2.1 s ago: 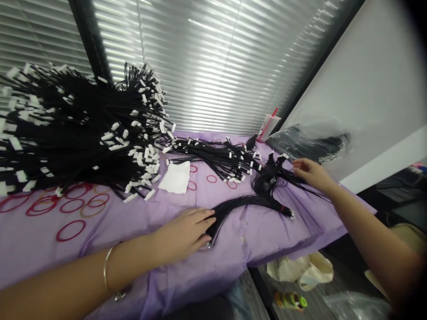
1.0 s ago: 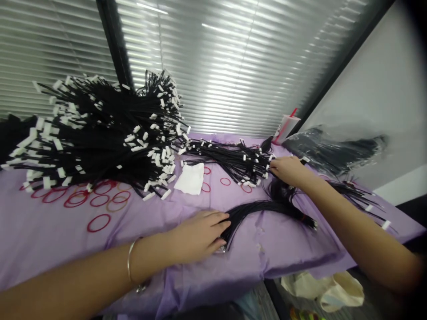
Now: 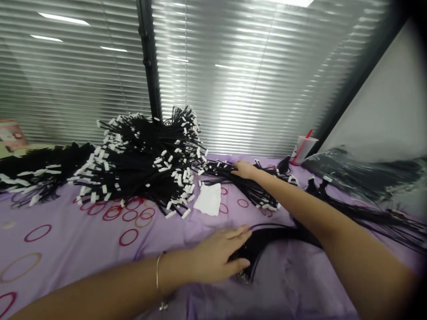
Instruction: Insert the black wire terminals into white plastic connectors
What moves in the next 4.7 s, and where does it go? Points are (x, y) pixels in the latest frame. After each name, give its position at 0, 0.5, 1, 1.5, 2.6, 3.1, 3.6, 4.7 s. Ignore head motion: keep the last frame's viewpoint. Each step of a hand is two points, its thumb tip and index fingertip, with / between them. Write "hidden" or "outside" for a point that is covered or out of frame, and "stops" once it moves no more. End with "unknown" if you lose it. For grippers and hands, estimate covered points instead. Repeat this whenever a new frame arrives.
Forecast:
white plastic connector with black wires: hidden (210, 159) (225, 189) (217, 215) (228, 224) (231, 230) (231, 232) (232, 233)
left hand: (251, 269)/(253, 234) (251, 268)/(253, 262) (227, 208)/(226, 213) (227, 217)/(228, 213) (234, 225)/(234, 221) (236, 233)/(238, 230) stops
right hand: (230, 174)/(229, 170) (249, 154)/(245, 151) (279, 173)/(274, 169) (260, 205)/(252, 203) (245, 232)/(245, 235) (247, 226)/(247, 230) (246, 233)/(247, 237) (248, 235)/(248, 239)

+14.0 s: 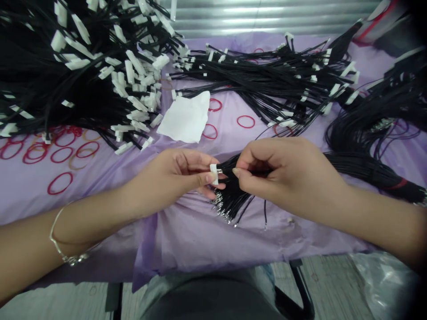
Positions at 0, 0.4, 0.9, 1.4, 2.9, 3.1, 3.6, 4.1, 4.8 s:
right hand: (241, 175)/(246, 182) (238, 177)/(243, 184) (234, 175)/(236, 182) (232, 171)/(236, 182) (227, 171)/(227, 181) (228, 172)/(230, 181) (229, 168)/(230, 177) (225, 169)/(225, 174) (228, 168)/(229, 177)

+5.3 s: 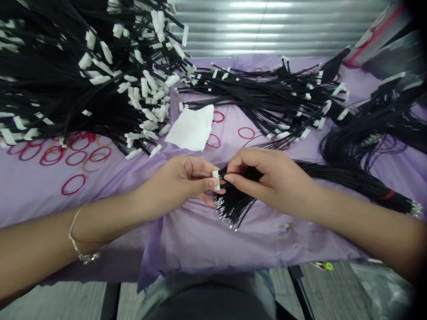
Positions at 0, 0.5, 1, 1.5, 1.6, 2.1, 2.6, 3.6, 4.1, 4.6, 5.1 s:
white plastic connector with black wires: (216, 180) (216, 181) (217, 180) (215, 179) (215, 179) (214, 179) (215, 179) (214, 178) (215, 174) (213, 171) (212, 173)
left hand: (223, 184)/(230, 183) (224, 186)/(230, 186) (222, 183)/(229, 182) (222, 182)/(229, 181) (223, 182)/(229, 181) (222, 182)/(228, 181) (223, 183)/(232, 183) (223, 182)/(226, 183) (221, 178)/(227, 175) (218, 173)/(220, 172) (219, 176)/(222, 176)
right hand: (230, 179)/(232, 179) (230, 175)/(229, 181) (233, 173)/(231, 175) (233, 173)/(234, 173) (238, 169)/(236, 171) (234, 178)/(236, 183) (234, 174)/(234, 176) (230, 179)/(227, 182) (234, 173)/(232, 172) (238, 187)/(232, 190) (234, 178)/(233, 185)

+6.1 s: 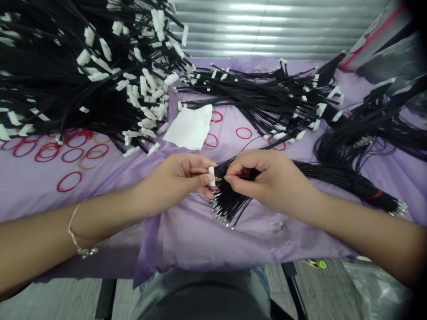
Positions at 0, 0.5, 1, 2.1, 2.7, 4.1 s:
right hand: (233, 180)/(232, 187) (228, 179)/(231, 188) (239, 169)/(233, 175) (226, 179)/(227, 182) (230, 179)/(233, 183) (231, 179)/(232, 184)

